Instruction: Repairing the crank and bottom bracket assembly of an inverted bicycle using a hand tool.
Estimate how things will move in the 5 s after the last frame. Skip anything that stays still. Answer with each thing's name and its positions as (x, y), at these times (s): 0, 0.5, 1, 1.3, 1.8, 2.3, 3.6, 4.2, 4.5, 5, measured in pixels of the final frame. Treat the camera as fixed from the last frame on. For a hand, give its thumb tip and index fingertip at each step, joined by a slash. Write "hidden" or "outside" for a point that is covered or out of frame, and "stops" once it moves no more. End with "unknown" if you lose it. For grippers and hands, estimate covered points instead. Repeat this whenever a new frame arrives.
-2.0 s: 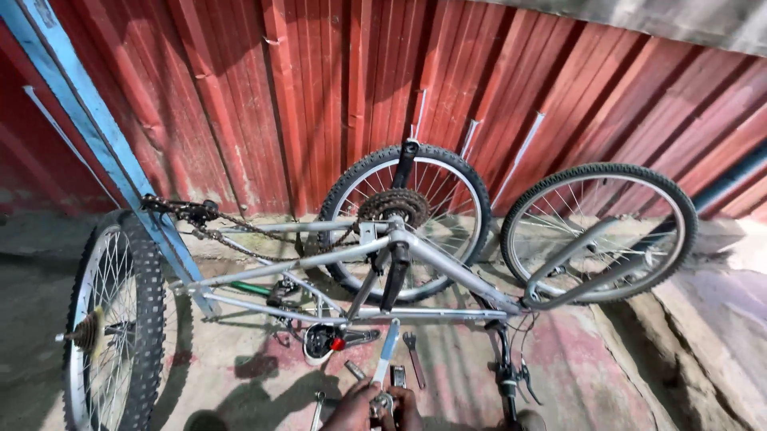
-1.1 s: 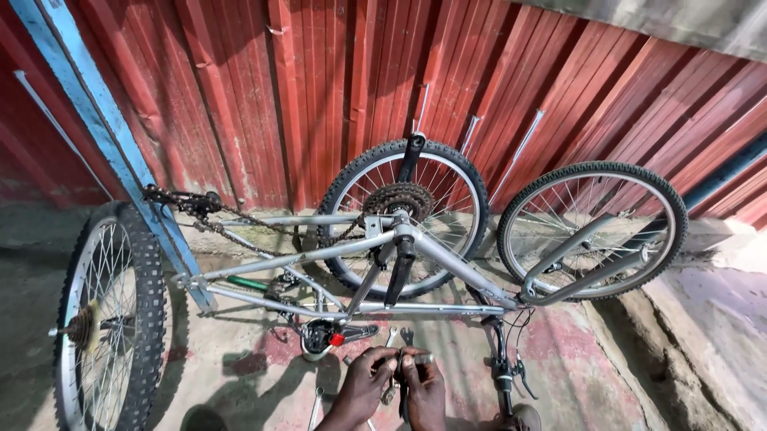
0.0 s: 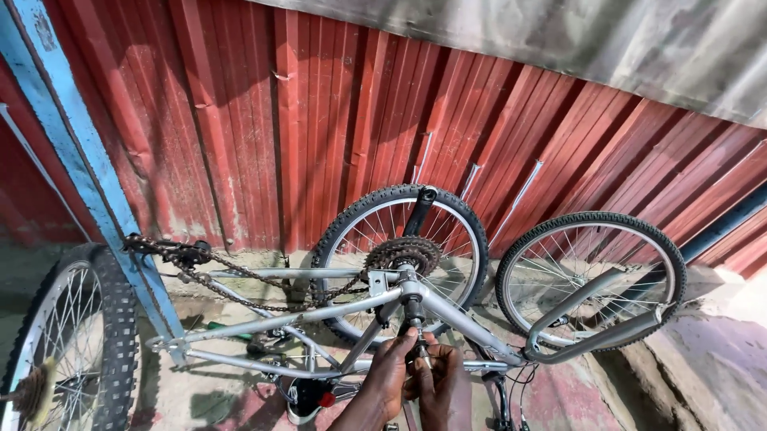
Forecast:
left hand: (410, 329)/(428, 338) (414, 328)/(444, 335) (419, 326)/(431, 334) (424, 327)/(428, 340) (418, 331)/(443, 342) (412, 328)/(428, 333) (409, 329)/(425, 333) (409, 328)/(421, 334) (409, 326)/(425, 334) (398, 332)/(391, 339)
right hand: (419, 365)/(430, 356) (421, 360)/(430, 355) (421, 363)/(435, 353) (419, 363)/(434, 355) (413, 366)/(430, 358) (417, 365)/(426, 358) (412, 367)/(426, 361) (406, 369)/(427, 361) (413, 364)/(426, 361) (421, 361)/(412, 364)

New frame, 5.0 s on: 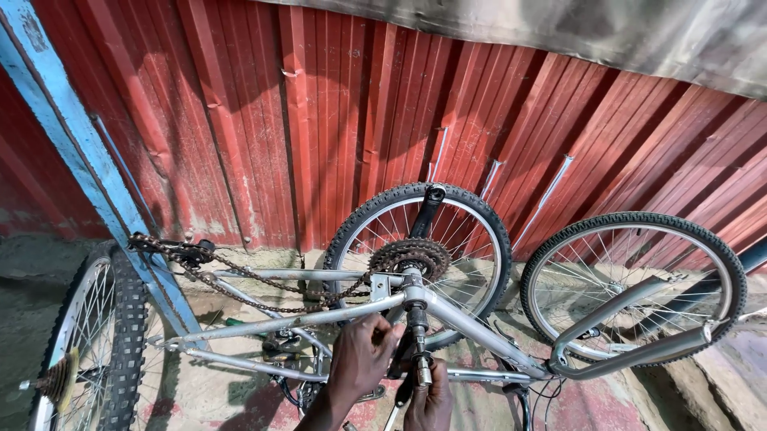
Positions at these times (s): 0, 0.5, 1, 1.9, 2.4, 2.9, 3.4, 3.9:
flat wrench with blue marking: (403, 359) (431, 346) (410, 347) (423, 341) (434, 336) stops
black crank arm: (406, 342) (397, 334) (399, 330) (396, 331) (397, 330) (394, 334) (398, 330) (399, 327)
left hand: (395, 333)/(386, 340) (431, 381)/(399, 320) (429, 378)/(402, 326) (428, 390)/(395, 310) (418, 388)/(397, 311) (417, 391)/(395, 318) (422, 388)/(394, 310) (424, 387)/(399, 310)
right hand: (420, 366)/(410, 367) (427, 346)/(437, 351) (414, 347)/(406, 347) (415, 347)/(440, 338) (426, 345)/(450, 341) unknown

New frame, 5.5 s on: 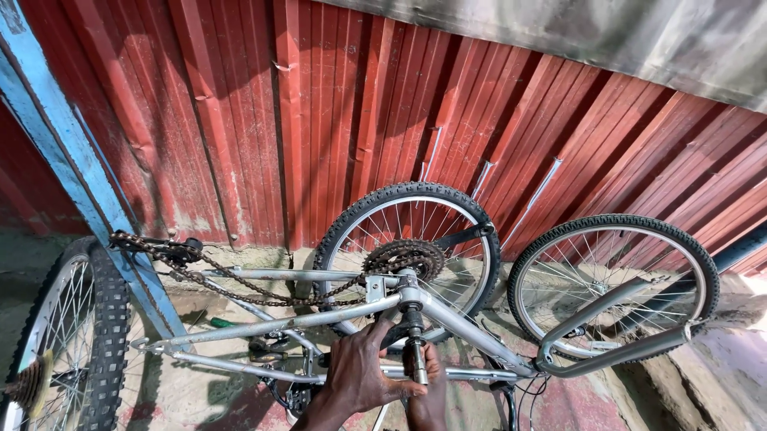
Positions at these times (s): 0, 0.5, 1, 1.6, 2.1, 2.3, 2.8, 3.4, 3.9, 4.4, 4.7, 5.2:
flat wrench with blue marking: (413, 347) hidden hidden (427, 340) (416, 344) (411, 349) (442, 347) (439, 342) (435, 340) (415, 353) (435, 343) (439, 341)
left hand: (430, 395)/(398, 311) (427, 393)/(392, 312) (428, 397)/(399, 320) (430, 395)/(395, 314) (429, 383)/(406, 315) (433, 387)/(406, 314) (436, 392)/(401, 317) (438, 399)/(398, 312) (388, 344)/(376, 348) (386, 352)/(385, 341) (390, 343)/(378, 343) (394, 348)/(375, 355)

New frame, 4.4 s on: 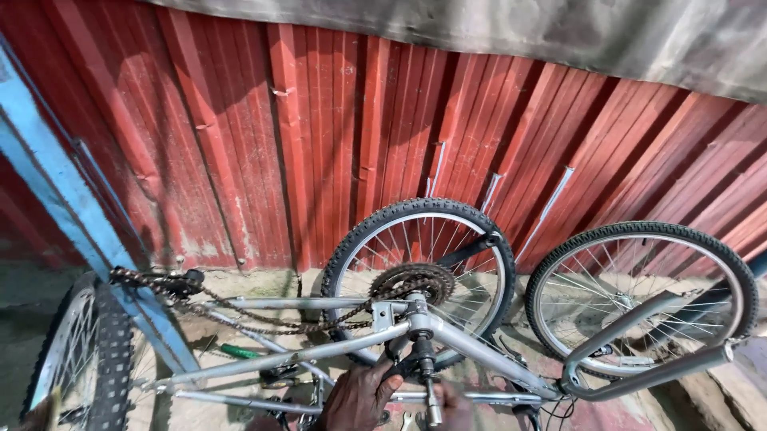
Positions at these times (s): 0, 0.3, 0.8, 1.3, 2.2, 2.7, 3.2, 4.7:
flat wrench with blue marking: (430, 376) (451, 369) (455, 367) (437, 381) (438, 371) (422, 381) (419, 381) (416, 378)
metal crank puller: (430, 394) (439, 389) (441, 391) (435, 390) (436, 396) (435, 393) (430, 384) (421, 376)
black crank arm: (404, 366) (409, 360) (409, 363) (407, 367) (387, 364) (388, 374) (382, 361) (378, 356)
left hand: (399, 378)/(398, 365) (403, 369)/(390, 368) (407, 375)/(387, 381) (402, 370)/(388, 369) (336, 340)/(329, 351) (360, 346)/(358, 356) (366, 357)/(346, 342) (360, 374)/(329, 331)
right hand: (441, 388)/(443, 400) (447, 371)/(482, 367) (452, 371)/(489, 368) (437, 388)/(436, 376) (435, 370)/(470, 365) (428, 381)/(411, 393) (426, 374)/(406, 391) (417, 387)/(398, 397)

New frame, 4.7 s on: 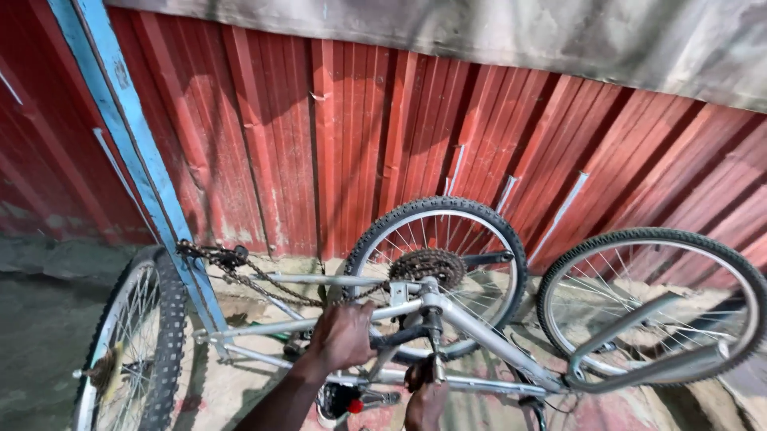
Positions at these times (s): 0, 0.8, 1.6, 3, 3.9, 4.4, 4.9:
flat wrench with blue marking: (431, 359) (448, 347) (438, 357) (457, 341) (451, 346) (454, 345) (439, 351)
metal crank puller: (436, 358) (438, 357) (454, 360) (443, 351) (444, 357) stops
left hand: (381, 352)/(355, 313) (382, 340)/(358, 309) (403, 354)/(376, 321) (384, 341)/(364, 308) (386, 316)/(377, 320) (394, 354)/(362, 324) (357, 338)/(366, 318)
right hand: (432, 367)/(414, 376) (447, 344)/(455, 365) (433, 358)/(423, 363) (454, 339)/(470, 354) (445, 339)/(487, 347) (447, 349)/(479, 353) (439, 361)/(426, 355)

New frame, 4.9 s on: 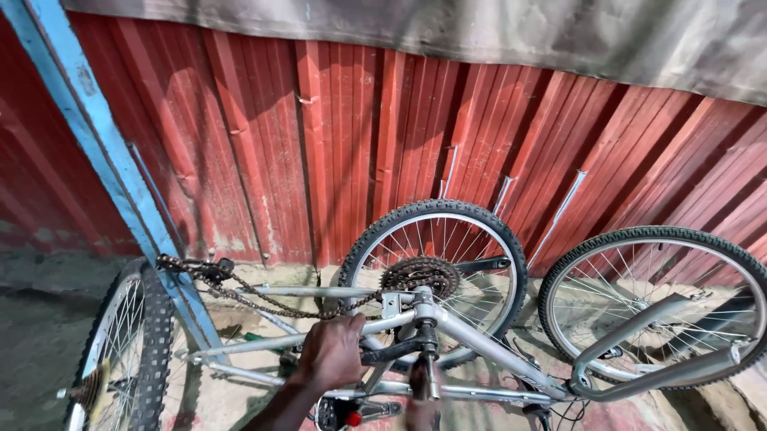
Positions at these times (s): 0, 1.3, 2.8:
right hand: (427, 369)/(414, 364) (431, 348)/(461, 351) (436, 354)/(476, 358)

